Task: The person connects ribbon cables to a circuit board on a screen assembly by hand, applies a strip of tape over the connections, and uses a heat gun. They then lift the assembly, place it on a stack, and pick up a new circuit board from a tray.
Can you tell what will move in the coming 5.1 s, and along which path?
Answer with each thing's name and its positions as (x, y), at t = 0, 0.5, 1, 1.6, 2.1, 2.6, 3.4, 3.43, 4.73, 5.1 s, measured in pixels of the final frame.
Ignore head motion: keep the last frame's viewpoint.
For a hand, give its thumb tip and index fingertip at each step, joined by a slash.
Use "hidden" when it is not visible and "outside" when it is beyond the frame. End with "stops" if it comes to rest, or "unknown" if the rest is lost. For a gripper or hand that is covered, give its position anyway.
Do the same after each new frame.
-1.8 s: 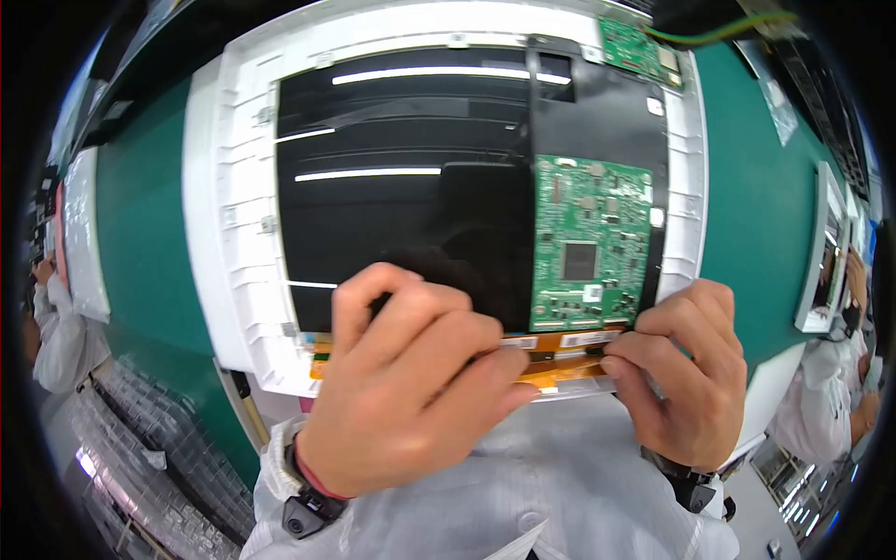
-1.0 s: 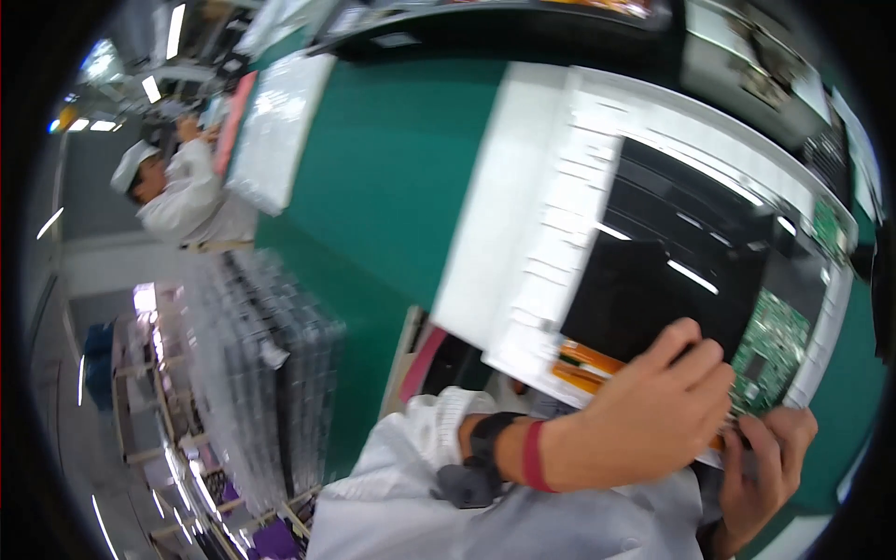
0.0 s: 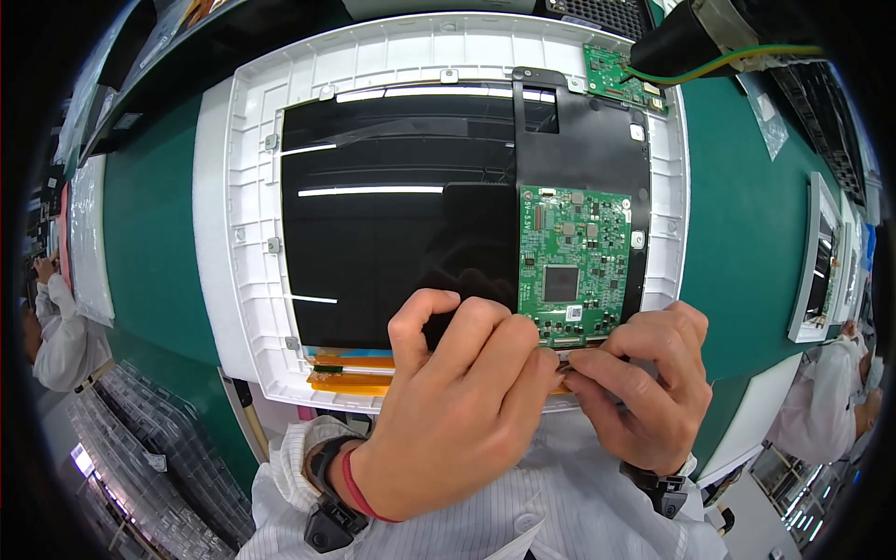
long orange ribbon cable with white labels: (563, 360) (569, 359) (562, 359) (569, 354) (549, 361) (543, 358) stops
left hand: (537, 384)/(534, 367) (538, 383)/(545, 361) (534, 388)/(531, 368) (525, 391)/(545, 362) (507, 391)/(516, 369) (500, 375)/(479, 360) stops

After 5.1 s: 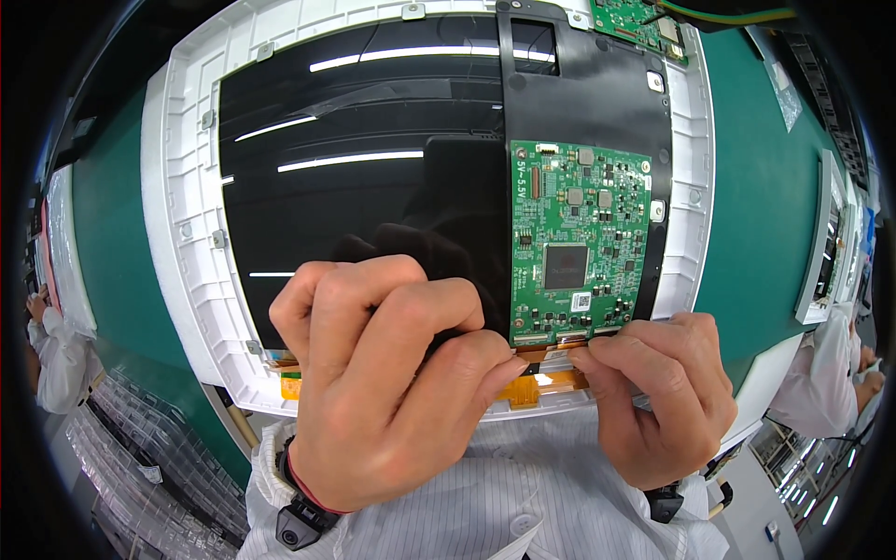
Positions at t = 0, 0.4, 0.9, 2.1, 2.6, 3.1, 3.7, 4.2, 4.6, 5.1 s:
long yellow-orange ribbon cable with tab: (529, 385) (529, 385) (529, 385) (529, 385) (529, 385) (529, 385) (529, 385) (523, 385) (527, 375) (533, 350)
left hand: (485, 366)/(470, 355) (490, 368)/(475, 357) (506, 366)/(484, 349) (501, 363)/(486, 353) (504, 359)/(485, 349) (508, 360)/(487, 348) (504, 361)/(492, 347) (455, 364)/(449, 355) (448, 382)/(433, 364) (485, 371)/(462, 358)

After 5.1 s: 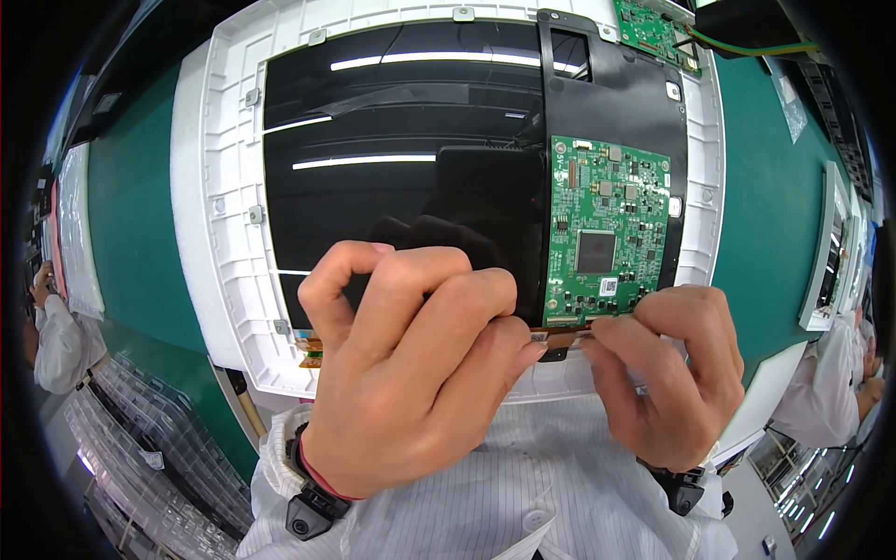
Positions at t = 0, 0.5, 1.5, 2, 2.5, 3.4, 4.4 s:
right hand: (602, 358)/(611, 327) (578, 370)/(578, 327) (576, 370)/(578, 335) (578, 374)/(576, 329) (578, 377)/(577, 328) (573, 369)/(574, 328) (576, 369)/(574, 328)

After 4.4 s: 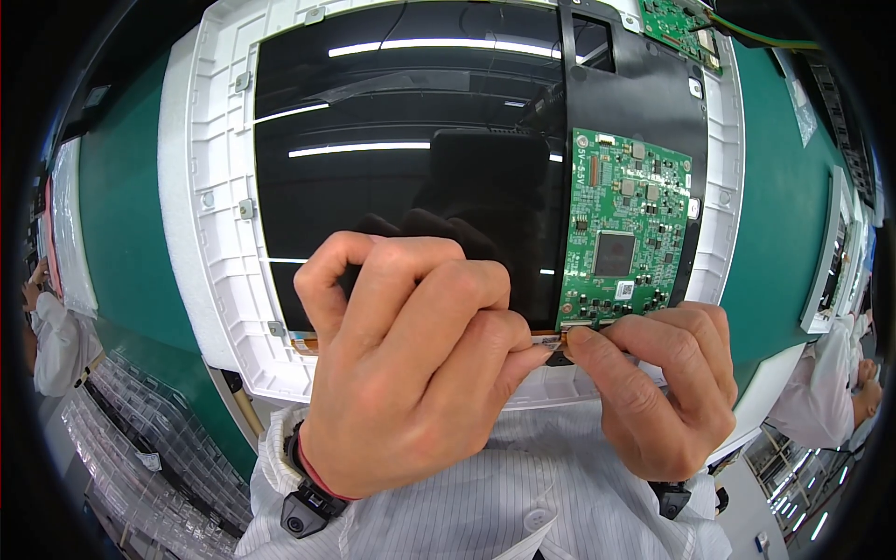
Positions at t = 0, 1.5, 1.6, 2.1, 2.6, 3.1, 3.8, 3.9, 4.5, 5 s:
left hand: (517, 357)/(490, 347) (515, 357)/(491, 349) (516, 355)/(492, 347) (506, 354)/(493, 348) (508, 354)/(497, 347) (515, 355)/(494, 347) (526, 350)/(497, 341) (531, 348)/(503, 339) (552, 345)/(502, 332) (555, 345)/(501, 333)
right hand: (586, 371)/(587, 332) (584, 374)/(591, 332) (587, 372)/(591, 332) (586, 377)/(587, 334) (586, 371)/(583, 329) (576, 355)/(609, 329) (586, 354)/(599, 323) (587, 355)/(599, 323) (587, 344)/(601, 325) (595, 385)/(595, 333)

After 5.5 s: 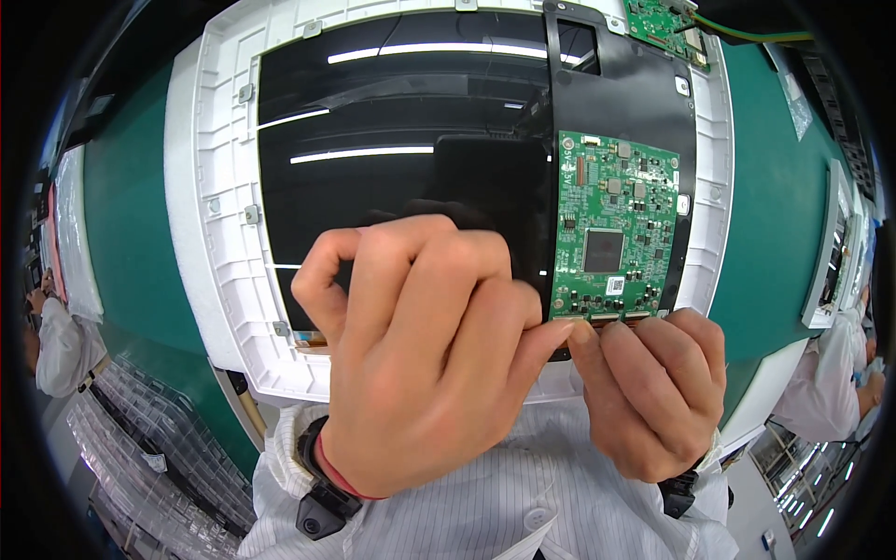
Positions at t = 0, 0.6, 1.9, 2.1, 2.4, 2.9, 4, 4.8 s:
long yellow-orange ribbon cable with tab: (574, 322) (564, 334) (506, 334) stops
left hand: (537, 330)/(509, 322) (517, 323)/(514, 320) (92, 92)/(85, 99) unknown
right hand: (585, 350)/(585, 335) (594, 326)/(628, 327) (721, 107)/(731, 93) (711, 96)/(719, 103) (670, 70)/(676, 81) (673, 66)/(676, 79) (732, 43)/(725, 70) (650, 151)/(591, 106)

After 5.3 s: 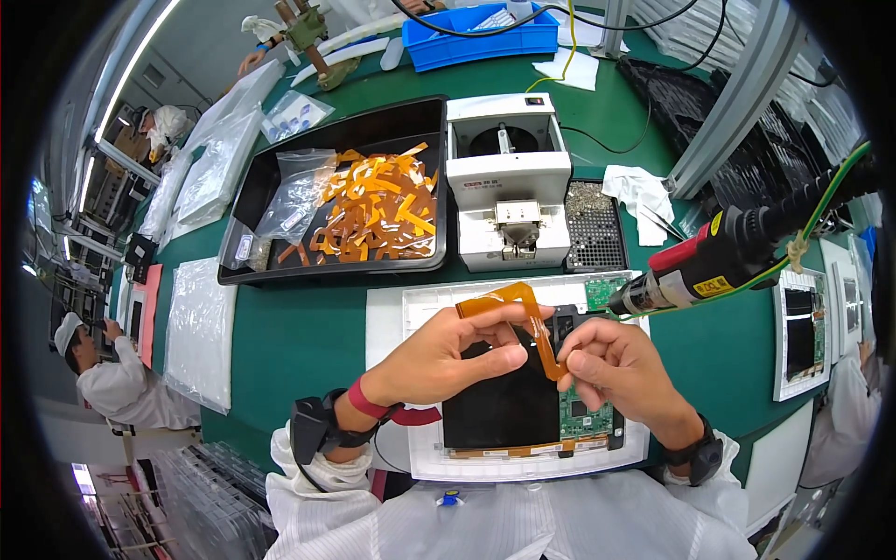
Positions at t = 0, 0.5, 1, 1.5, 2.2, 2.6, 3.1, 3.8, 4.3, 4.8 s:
Z-shaped orange ribbon cable: (538, 325) (571, 356) (525, 317) (539, 350) (587, 346) (595, 352) (583, 337) (576, 354) stops
left hand: (522, 354)/(545, 311) (536, 381)/(541, 363) (528, 358)/(529, 335) (522, 364)/(523, 363) (533, 355)/(544, 336) (534, 359)/(541, 343) (529, 371)/(532, 349) (544, 371)/(539, 344) (548, 371)/(535, 353) (549, 368)/(533, 352)
right hand: (567, 356)/(558, 356) (541, 379)/(529, 387) (541, 368)/(529, 363) (574, 334)/(556, 325) (610, 316)/(607, 316) (619, 317)/(617, 315) (608, 309)/(606, 309) (604, 333)/(607, 336) (611, 330)/(616, 333) (608, 331)/(618, 340)

